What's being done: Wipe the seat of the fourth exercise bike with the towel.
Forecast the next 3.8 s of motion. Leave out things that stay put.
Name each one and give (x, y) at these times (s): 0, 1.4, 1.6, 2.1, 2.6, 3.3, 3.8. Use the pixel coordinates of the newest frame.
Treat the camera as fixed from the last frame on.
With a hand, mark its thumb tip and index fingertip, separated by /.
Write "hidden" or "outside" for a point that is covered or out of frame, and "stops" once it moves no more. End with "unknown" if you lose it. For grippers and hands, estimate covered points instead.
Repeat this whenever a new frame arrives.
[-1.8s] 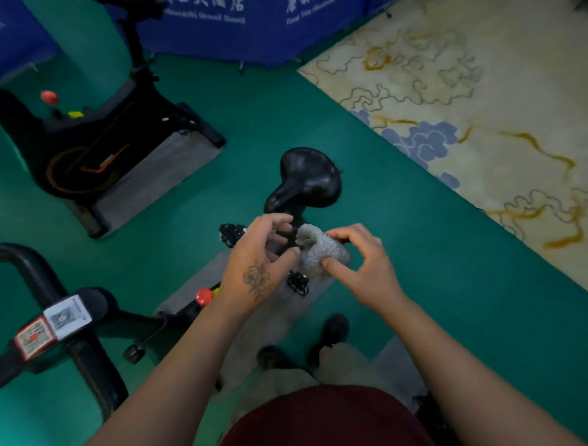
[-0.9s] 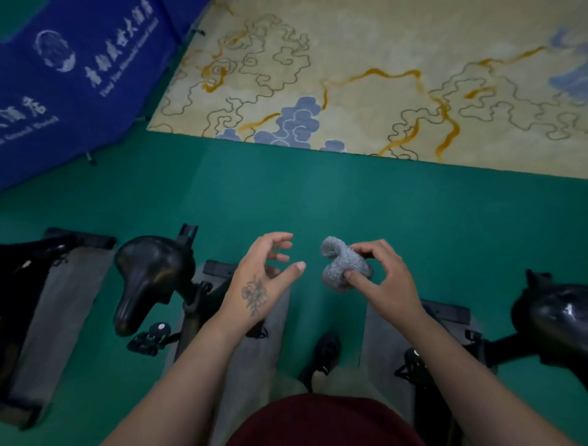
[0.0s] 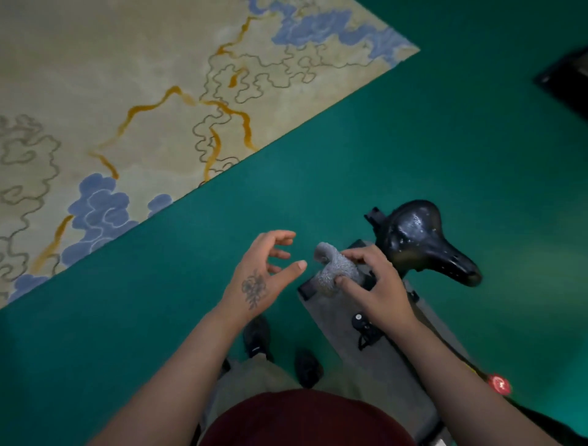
gray towel: (335, 269) (426, 252) (423, 243) (434, 219) (453, 210) (443, 215) (437, 207)
left hand: (303, 260)/(294, 235) (402, 220)/(405, 198) (404, 212)/(406, 192) (406, 204)/(415, 190) (421, 199)/(427, 192) (417, 206)/(426, 198) (417, 207)/(425, 200)
right hand: (338, 276)/(340, 259) (422, 256)/(432, 245) (420, 250)/(431, 238) (435, 221)/(444, 216) (458, 210)/(463, 204) (434, 217)/(446, 205) (430, 207)/(437, 198)

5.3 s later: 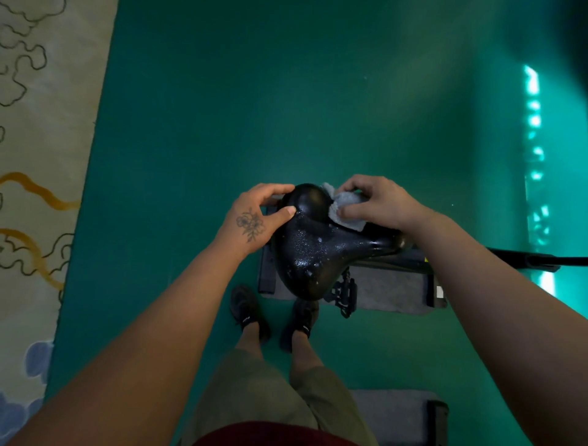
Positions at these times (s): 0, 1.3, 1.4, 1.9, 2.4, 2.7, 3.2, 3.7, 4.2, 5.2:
gray towel: (346, 208) (375, 219) (389, 220) (381, 222) (380, 225) (402, 228) (396, 228) (397, 231) (409, 233) (431, 260)
left hand: (295, 208)/(294, 188) (295, 209)/(294, 188) (294, 210)/(294, 189) (300, 205)/(303, 178) (328, 203)/(330, 184) (337, 205)/(341, 186) (330, 206)/(333, 195) (329, 207)/(331, 196) (330, 209)/(337, 198) (397, 231)/(411, 218)
right hand: (340, 214)/(340, 201) (369, 221)/(367, 217) (383, 222)/(376, 218) (373, 228)/(372, 216) (371, 233)/(375, 215) (399, 236)/(395, 218) (389, 234)/(391, 217) (386, 240)/(391, 219) (396, 240)/(401, 219) (424, 256)/(435, 255)

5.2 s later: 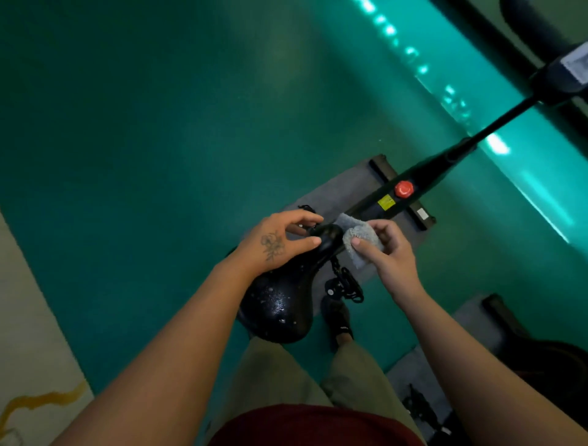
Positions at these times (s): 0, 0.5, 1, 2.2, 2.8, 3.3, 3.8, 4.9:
gray towel: (361, 239) (364, 283) (376, 296) (340, 264) (321, 275) (319, 278) (317, 281) (314, 300)
left hand: (319, 240)/(322, 220) (330, 249)/(341, 230) (328, 251)/(344, 233) (318, 254)/(341, 234) (316, 249)/(341, 230) stops
right hand: (353, 241)/(362, 232) (354, 283)/(370, 277) (368, 293)/(385, 288) (334, 257)/(353, 253) (314, 266)/(331, 263) (308, 272)/(328, 268) (309, 276)/(325, 270) (306, 295)/(317, 286)

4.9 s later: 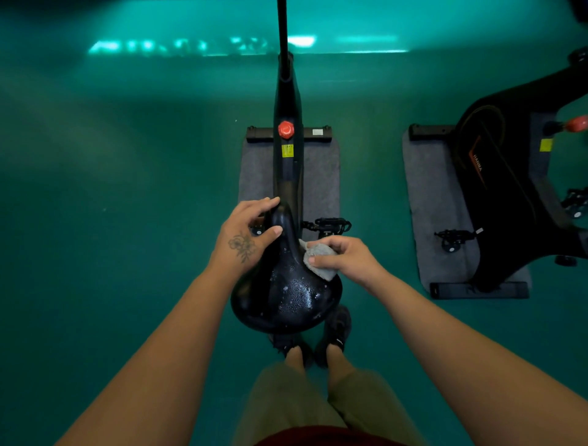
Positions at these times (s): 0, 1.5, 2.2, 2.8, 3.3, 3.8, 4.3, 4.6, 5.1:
gray towel: (320, 259) (334, 269) (352, 289) (351, 299) (333, 301) (331, 303) (327, 303) (299, 315) (307, 315)
left hand: (279, 229)/(278, 198) (279, 230)/(278, 200) (264, 263)/(258, 231) (278, 344)/(251, 278) (280, 340)/(250, 277) (276, 341)/(250, 278) (273, 340)/(249, 279) stops
right hand: (310, 263)/(310, 249) (325, 271)/(326, 259) (340, 299)/(350, 271) (339, 323)/(349, 290) (331, 322)/(335, 296) (329, 320)/(333, 297) (343, 318)/(333, 298) (316, 334)/(304, 311) (321, 334)/(314, 311)

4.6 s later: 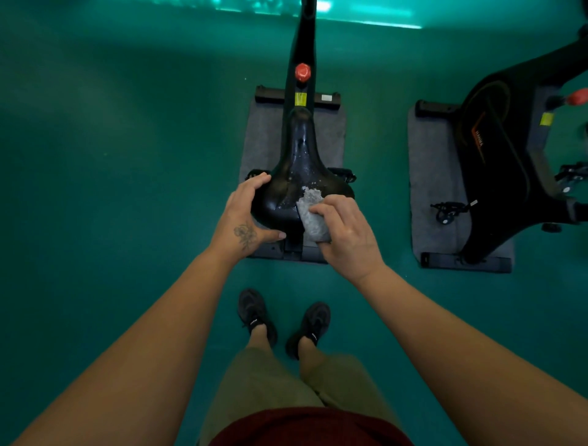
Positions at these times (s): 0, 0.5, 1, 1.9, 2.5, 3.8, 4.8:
gray towel: (313, 215) (321, 217) (319, 218) (285, 217) (286, 216) (353, 186) (334, 175)
left hand: (288, 238)/(269, 178) (284, 238)/(268, 178) (283, 237)/(268, 179) (274, 232)/(265, 178) (275, 233)/(265, 179) (288, 207)/(274, 168) (291, 209)/(277, 169)
right hand: (327, 235)/(319, 210) (332, 236)/(328, 211) (333, 239)/(327, 216) (296, 235)/(289, 212) (301, 234)/(289, 209) (339, 195)/(353, 171) (319, 180)/(334, 168)

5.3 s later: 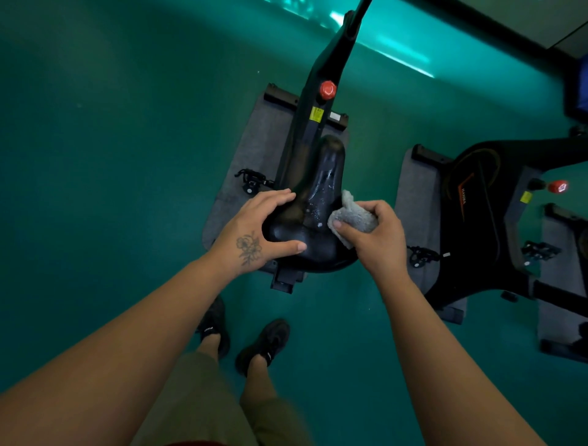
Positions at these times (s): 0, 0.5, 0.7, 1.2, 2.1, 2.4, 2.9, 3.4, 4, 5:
gray towel: (351, 219) (347, 207) (343, 201) (344, 184) (329, 186) (324, 181) (327, 189) (319, 228) (314, 163) (322, 203)
left hand: (301, 246)/(293, 195) (303, 245)/(294, 195) (302, 245)/(292, 195) (303, 246)/(295, 196) (301, 246)/(292, 196) (300, 251)/(292, 196) (294, 260)/(288, 198) (294, 261)/(285, 195) (284, 258)/(271, 199) (266, 241)/(272, 192)
right hand: (334, 223)/(353, 211) (330, 211)/(352, 201) (326, 202)/(350, 194) (327, 193)/(351, 174) (319, 205)/(325, 182) (312, 200)/(321, 175) (318, 209)/(322, 185) (311, 244)/(317, 220) (314, 181)/(315, 155) (318, 217)/(324, 195)

